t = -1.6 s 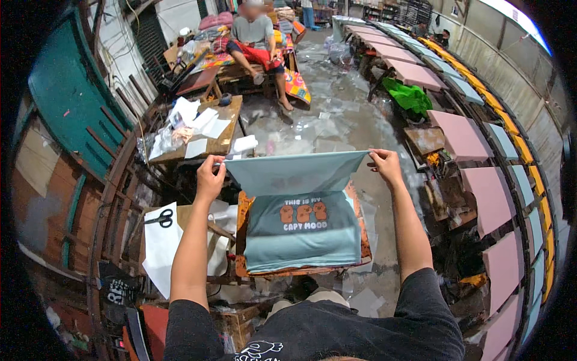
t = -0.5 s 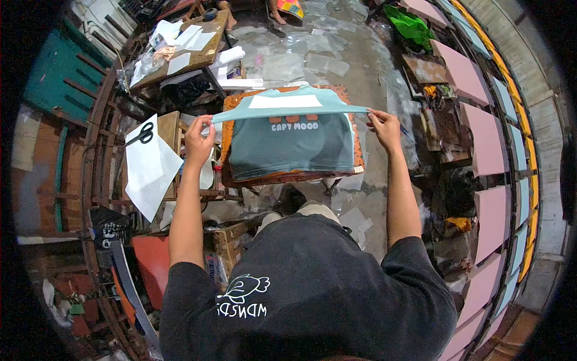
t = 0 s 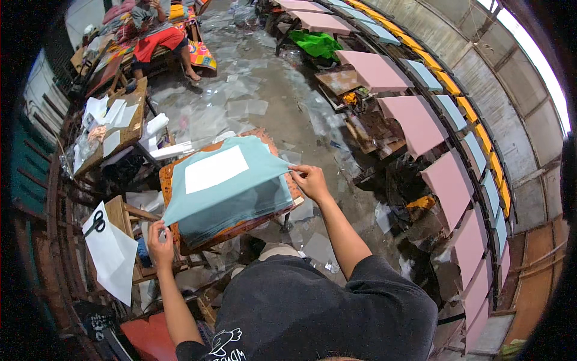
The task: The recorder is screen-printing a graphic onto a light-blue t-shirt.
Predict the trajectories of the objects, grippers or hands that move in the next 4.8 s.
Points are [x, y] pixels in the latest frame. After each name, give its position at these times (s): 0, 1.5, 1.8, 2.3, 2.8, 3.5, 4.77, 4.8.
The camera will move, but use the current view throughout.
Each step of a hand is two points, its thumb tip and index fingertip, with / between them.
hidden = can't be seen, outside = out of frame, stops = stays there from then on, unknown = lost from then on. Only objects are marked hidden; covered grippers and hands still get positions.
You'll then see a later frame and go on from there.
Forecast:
light-blue printed t-shirt: [225, 180] [211, 192] [210, 190] [212, 188] [212, 181] [216, 258] stops
left hand: [166, 225]/[163, 221] [196, 246]/[192, 243] [197, 243]/[192, 245] [200, 238]/[196, 240] [245, 235]/[231, 218] [249, 338]/[246, 339] outside outside
right hand: [293, 172]/[292, 167] [299, 198]/[298, 194] [300, 200]/[300, 195] [295, 201]/[295, 197] [257, 215]/[253, 207] [260, 228]/[258, 225] outside outside

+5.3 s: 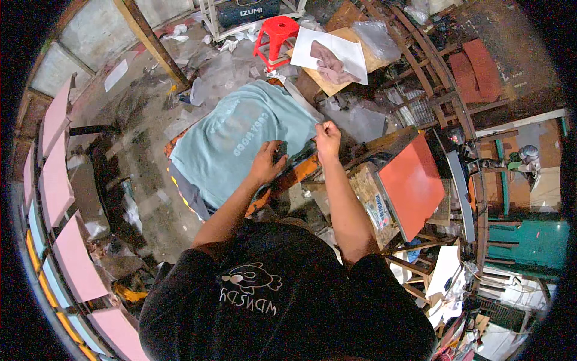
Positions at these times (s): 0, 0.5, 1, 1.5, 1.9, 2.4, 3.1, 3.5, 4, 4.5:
light-blue printed t-shirt: [242, 137] [243, 132] [236, 138] [226, 156] [199, 124] [379, 159] [445, 284] [445, 210] [426, 190] [423, 198]
left hand: [286, 157]/[281, 144] [260, 129]/[264, 143] [269, 144]/[265, 158] [222, 111]/[224, 122] [105, 64]/[115, 56] [251, 24]/[264, 19] [430, 107]/[424, 108] [446, 105]/[444, 106] [383, 143]/[379, 140] [369, 152]/[364, 153]
right hand: [317, 124]/[321, 131] [266, 156]/[270, 145] [267, 153]/[271, 144] [253, 156]/[269, 154] [283, 144]/[292, 147] [436, 208]/[441, 205] [465, 302]/[465, 298] [484, 246]/[482, 243] [418, 236]/[418, 237] [410, 250]/[411, 251]

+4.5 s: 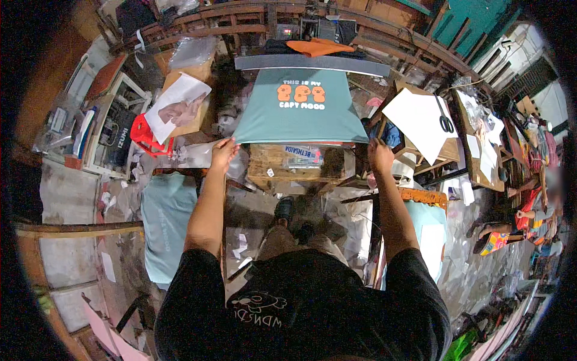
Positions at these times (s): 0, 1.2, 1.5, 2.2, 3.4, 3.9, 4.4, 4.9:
light-blue printed t-shirt: [301, 106] [340, 151] stops
white paper sheet: [417, 122] [417, 122] [418, 124] [339, 108] [295, 105] [233, 38] hidden hidden
black heat press lid with handle: [311, 59] [311, 59] [311, 59] [311, 59] [311, 59] [315, 71] [305, 103] [309, 98]
left hand: [234, 137]/[235, 140] [276, 219]/[276, 215] [306, 189]/[304, 189] [309, 112]/[305, 115] [271, 115]/[265, 105] [135, 139]/[250, 77] [160, 169]/[232, 164] [385, 256]/[395, 252]
right hand: [372, 144]/[374, 143] [396, 116]/[373, 116] [392, 125]/[383, 125] [326, 126]/[322, 133] [347, 79]/[345, 63] outside [276, 137]/[299, 139] [420, 276]/[411, 280]

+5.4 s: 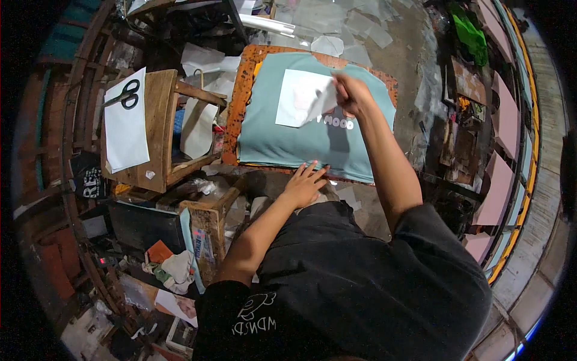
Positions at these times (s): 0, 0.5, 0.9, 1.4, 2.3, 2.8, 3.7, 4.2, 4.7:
white paper sheet: [304, 97] [234, 53] [245, 80] [127, 134] [136, 158] stops
orange cloth: [160, 252] [160, 252] [160, 252] [160, 252] [160, 252] [160, 252] [133, 271] [118, 287] [111, 275]
black heat press lid with handle: [146, 235] [146, 235] [146, 235] [146, 235] [146, 235] [146, 235] [146, 277] [130, 300] [128, 295]
left hand: [318, 196]/[326, 181] [322, 186]/[325, 174] [172, 117]/[188, 99] [119, 156]/[95, 164] [152, 271]/[145, 272] [181, 279]/[171, 272] [137, 286]/[131, 278] [118, 292]/[112, 281] [107, 278]/[109, 273]
right hand: [333, 74]/[335, 82] outside/[216, 3] [247, 133]/[241, 140] [315, 153]/[315, 127] [321, 109]/[322, 93] [202, 239]/[186, 228] [115, 293]/[105, 280] [57, 276]/[45, 245] [311, 175]/[311, 176]

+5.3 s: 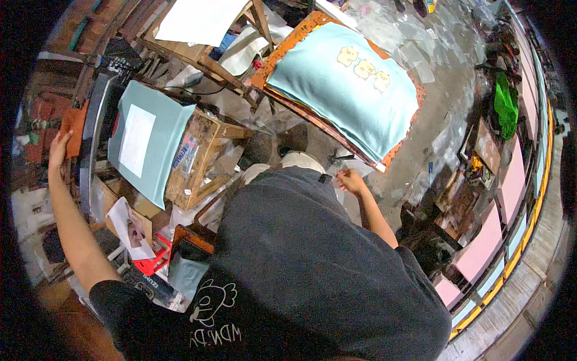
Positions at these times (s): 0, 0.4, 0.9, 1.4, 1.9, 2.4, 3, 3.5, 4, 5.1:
light-blue printed t-shirt: [149, 140] [149, 140] [149, 140] [149, 140] [146, 151] [146, 159] [149, 154] [149, 154] [149, 154] [152, 147]
orange cloth: [72, 131] [118, 141] [212, 178] [205, 144] [210, 155] [157, 109] [155, 153] [134, 114] [137, 147] [72, 76]
left hand: [71, 128]/[71, 125] [126, 147]/[114, 133] [200, 191]/[213, 184] [167, 200]/[174, 194] [153, 194]/[159, 194] [151, 198]/[154, 199] [246, 239]/[247, 236] [282, 245]/[280, 241] [272, 242]/[273, 238] [170, 199]/[177, 193]
right hand: [338, 175]/[338, 176] [272, 156]/[267, 122] [225, 194]/[222, 186] [197, 133]/[198, 137] [203, 142]/[204, 146] [154, 100]/[156, 99] [167, 150]/[157, 149] [145, 116]/[139, 112] [149, 152]/[147, 148] [72, 63]/[68, 54]

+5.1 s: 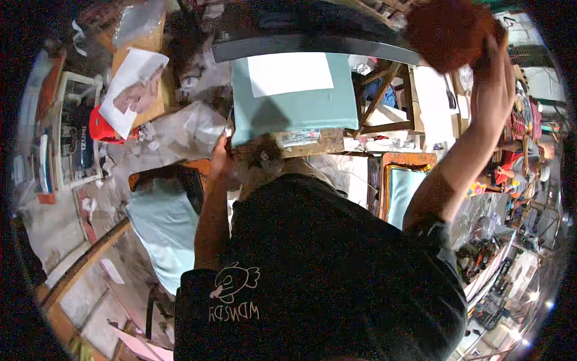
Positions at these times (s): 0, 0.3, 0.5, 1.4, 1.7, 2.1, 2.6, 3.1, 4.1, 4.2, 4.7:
light-blue printed t-shirt: [293, 92] [296, 92] [297, 91] [299, 116] [303, 140] [320, 177] [417, 245] [441, 224] [433, 228] [434, 229] [423, 223]
white paper sheet: [290, 74] [290, 74] [290, 74] [305, 99] [307, 125] [327, 165] hidden hidden [440, 229] [440, 230] [428, 221]
orange cloth: [448, 32] [315, 18] [337, 19] [337, 19] [337, 19] [337, 19] [337, 19] [337, 19] [337, 19] hidden hidden
left hand: [224, 131]/[236, 135] [225, 135]/[232, 140] [225, 137]/[229, 141] [230, 173]/[231, 172] [241, 196]/[241, 196] [229, 206]/[228, 202] [463, 150]/[469, 149] [499, 169]/[498, 173] [423, 166]/[420, 165] [423, 166]/[420, 165] [394, 164]/[390, 162]
right hand: [475, 55]/[479, 41] [352, 33]/[348, 23] [387, 127]/[382, 132] [379, 158]/[376, 157] [377, 183]/[375, 185] [392, 218]/[388, 219] [437, 310]/[436, 304] [458, 289]/[457, 284] [402, 276]/[398, 273] [401, 278]/[397, 275] [381, 271]/[377, 268]

